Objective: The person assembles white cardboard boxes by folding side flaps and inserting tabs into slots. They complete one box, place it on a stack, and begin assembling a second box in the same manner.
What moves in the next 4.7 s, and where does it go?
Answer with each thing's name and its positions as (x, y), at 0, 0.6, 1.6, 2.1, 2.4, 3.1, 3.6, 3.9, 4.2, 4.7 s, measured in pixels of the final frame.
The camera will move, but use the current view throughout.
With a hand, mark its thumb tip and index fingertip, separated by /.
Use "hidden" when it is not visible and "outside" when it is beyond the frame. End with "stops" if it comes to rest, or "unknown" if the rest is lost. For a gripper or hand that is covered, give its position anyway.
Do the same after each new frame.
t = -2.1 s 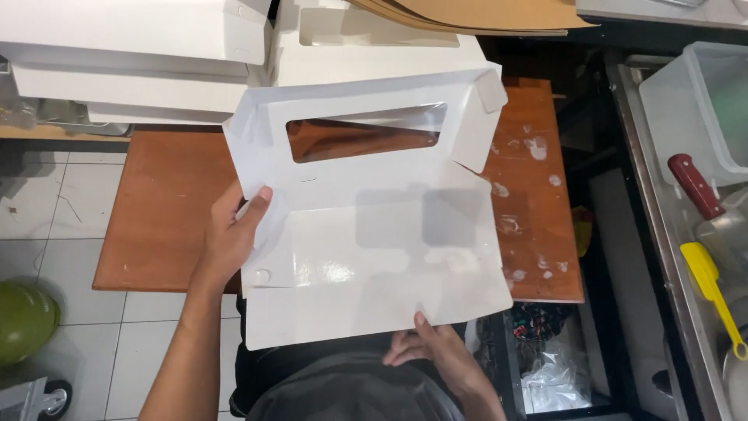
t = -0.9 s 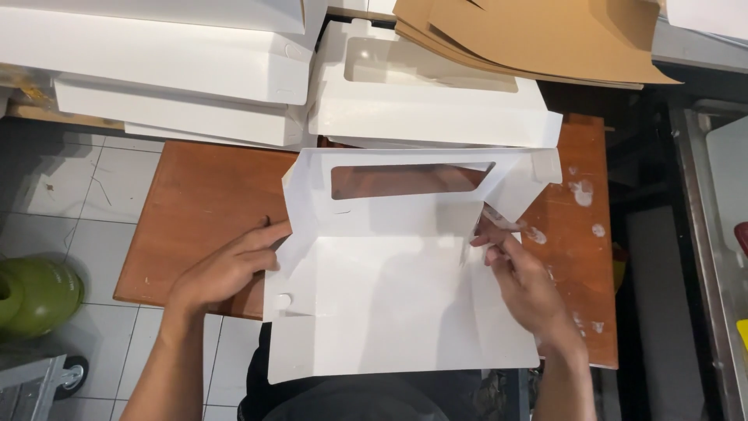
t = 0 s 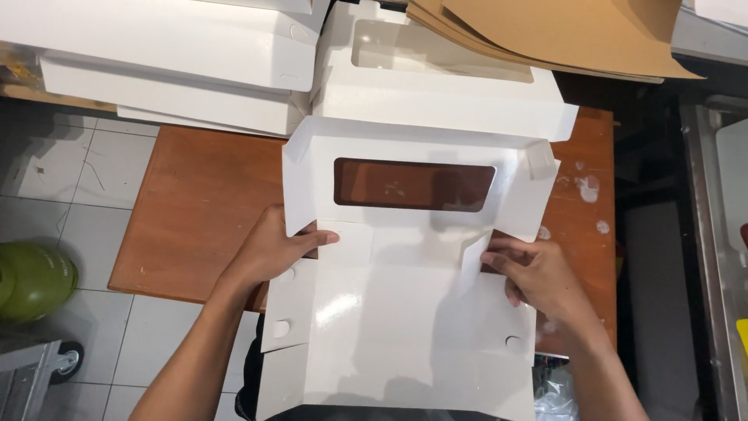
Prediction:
white cardboard box with window: (403, 263) (407, 264) (417, 256) (411, 272) (405, 263) (403, 247) (404, 263) (419, 239) (405, 237) (413, 238)
left hand: (331, 240)/(323, 237) (330, 239)/(324, 241) (320, 259)/(326, 251) (325, 238)/(296, 233) (330, 211)/(321, 198) (416, 312)/(428, 294) (498, 260)/(491, 256) (505, 260)/(497, 246) (510, 265)/(500, 256) (521, 269)/(508, 258)
right hand: (491, 261)/(489, 244) (488, 266)/(482, 271) (498, 267)/(491, 267) (556, 248)/(550, 217) (555, 229)/(550, 219) (496, 252)/(518, 217) (514, 284)/(518, 246) (535, 264)/(560, 230) (521, 271)/(515, 269) (517, 265)/(507, 259)

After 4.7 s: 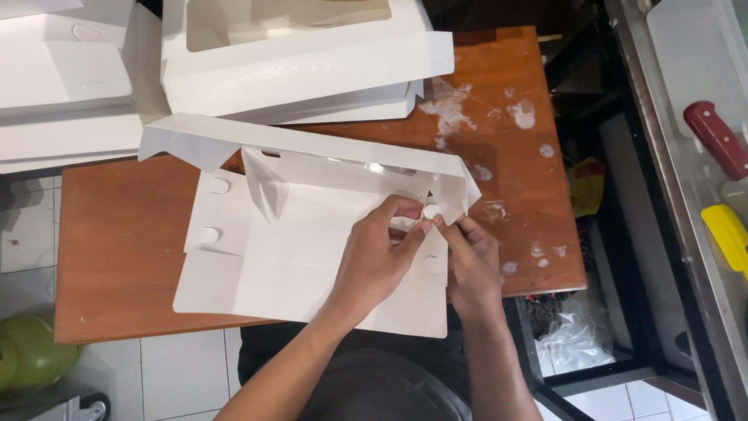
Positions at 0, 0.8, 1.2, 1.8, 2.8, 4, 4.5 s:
white cardboard box with window: (318, 219) (319, 219) (317, 218) (311, 218) (327, 208) (358, 201) (352, 197)
left hand: (429, 221)/(422, 212) (423, 233)/(422, 230) (420, 232)/(420, 230) (422, 228)/(413, 215) (333, 243)/(339, 222) (257, 181)/(260, 184) (273, 165)/(279, 170)
right hand: (432, 216)/(428, 213) (424, 206)/(422, 211) (423, 208)/(421, 212) (433, 221)/(427, 217) (434, 240)/(442, 210) (275, 181)/(277, 175) (277, 173)/(280, 174)

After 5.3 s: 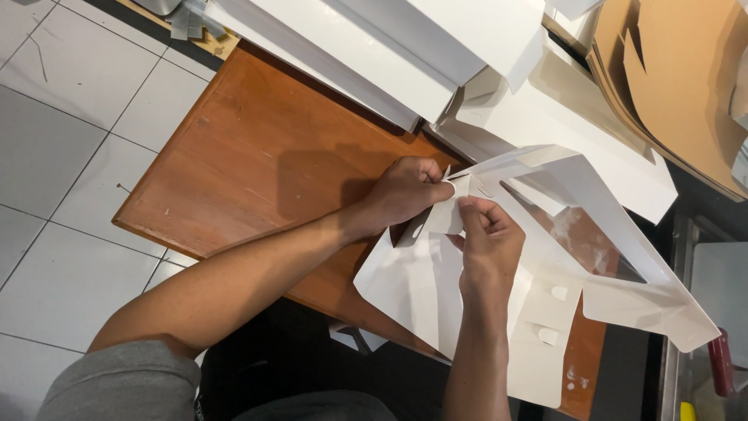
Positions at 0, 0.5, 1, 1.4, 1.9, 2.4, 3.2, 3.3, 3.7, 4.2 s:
white cardboard box with window: (520, 263) (521, 265) (522, 261) (527, 259) (527, 259) (522, 255) (521, 250) (521, 243) stops
left hand: (448, 194)/(441, 195) (445, 193)/(438, 193) (456, 198)/(440, 196) (461, 233)/(443, 196) (458, 214)/(442, 194) (462, 214)/(432, 203) (541, 332)/(519, 314) (547, 320)/(532, 312) (558, 283)/(572, 296) (536, 279)/(555, 291)
right hand: (464, 205)/(456, 204) (465, 205)/(459, 199) (457, 200)/(452, 198) (453, 203)/(446, 196) (455, 203)/(444, 201) (474, 231)/(466, 234) (578, 356)/(582, 343) (562, 366)/(584, 348) (561, 381)/(566, 383) (554, 379)/(566, 380)

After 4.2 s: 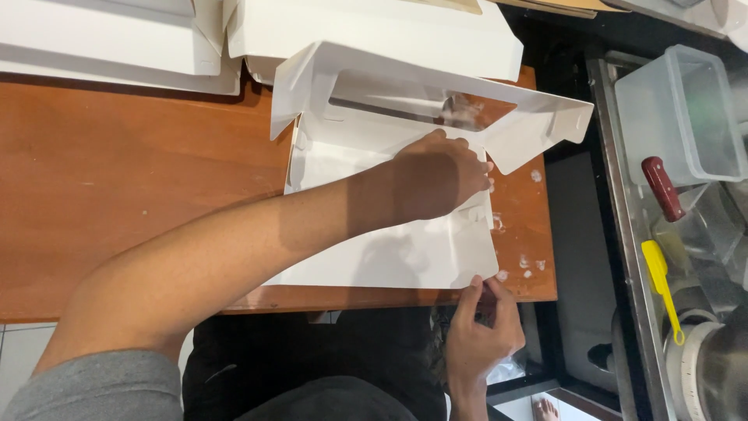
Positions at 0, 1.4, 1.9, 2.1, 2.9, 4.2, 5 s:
white cardboard box with window: (397, 154) (391, 154) (389, 147) (392, 147) (396, 140) stops
left hand: (436, 186)/(459, 190) (431, 187)/(449, 196) (455, 249)/(459, 220) (459, 246)/(451, 228) (435, 235)/(452, 216) (438, 245)/(448, 230) (437, 248)/(450, 234)
right hand: (475, 276)/(489, 272) (489, 218)/(497, 211) (485, 211)/(478, 205) (490, 210)/(478, 211) (477, 213)/(466, 217) (468, 206)/(460, 204) (473, 203)/(467, 206)

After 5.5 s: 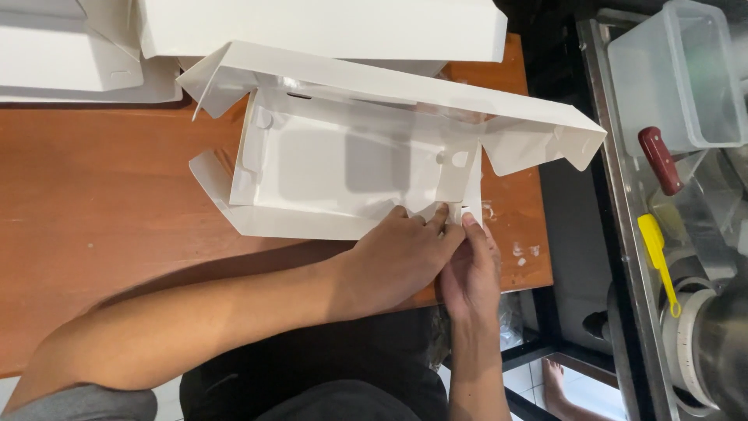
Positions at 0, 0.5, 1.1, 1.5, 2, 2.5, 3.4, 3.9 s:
white cardboard box with window: (368, 143) (353, 145) (352, 149) (349, 152) (367, 149) (375, 146) (359, 155) (375, 157)
left hand: (426, 258)/(452, 233) (436, 235)/(436, 212) (448, 235)/(449, 212) (437, 237)/(436, 209) (444, 236)/(454, 212) (449, 244)/(462, 215) (463, 233)/(452, 220) (473, 231)/(456, 224)
right hand: (466, 204)/(455, 202) (453, 216)/(447, 226) (458, 212)/(457, 228) (454, 218)/(447, 222) (466, 217)/(458, 221) (470, 214)/(462, 215) (456, 220)/(455, 234) (460, 220)/(458, 232)

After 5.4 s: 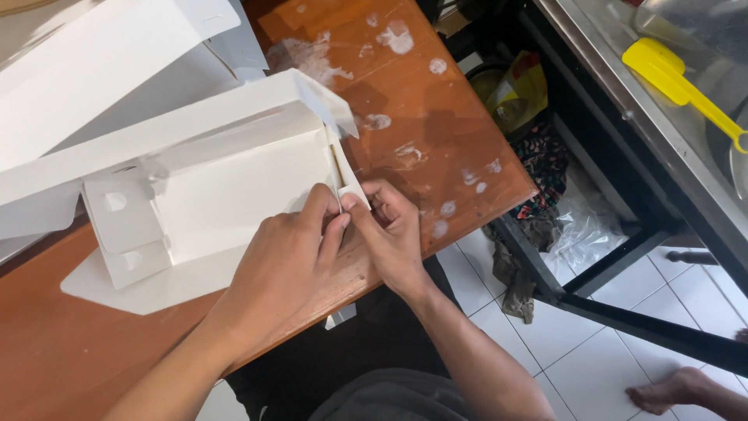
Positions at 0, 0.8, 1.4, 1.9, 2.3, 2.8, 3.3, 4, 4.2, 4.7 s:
white cardboard box with window: (216, 187) (191, 186) (178, 190) (176, 196) (158, 216) (147, 235) (141, 238) (153, 229) (141, 217) (169, 221)
left hand: (341, 219)/(332, 220) (317, 206)/(311, 181) (283, 202)/(300, 196) (226, 245)/(247, 199) (94, 316)/(121, 303) (127, 319)/(143, 323) (127, 311)/(136, 324) (121, 310)/(127, 326) (127, 300)/(134, 299) (147, 290)/(138, 273)
right hand: (344, 195)/(345, 200) (329, 186)/(333, 195) (306, 197)/(310, 212) (322, 185)/(326, 196) (286, 189)/(297, 187) (198, 337)/(189, 340) (208, 350)/(214, 355) (219, 348)/(228, 322) (215, 341)/(206, 329) (197, 324)/(191, 306)

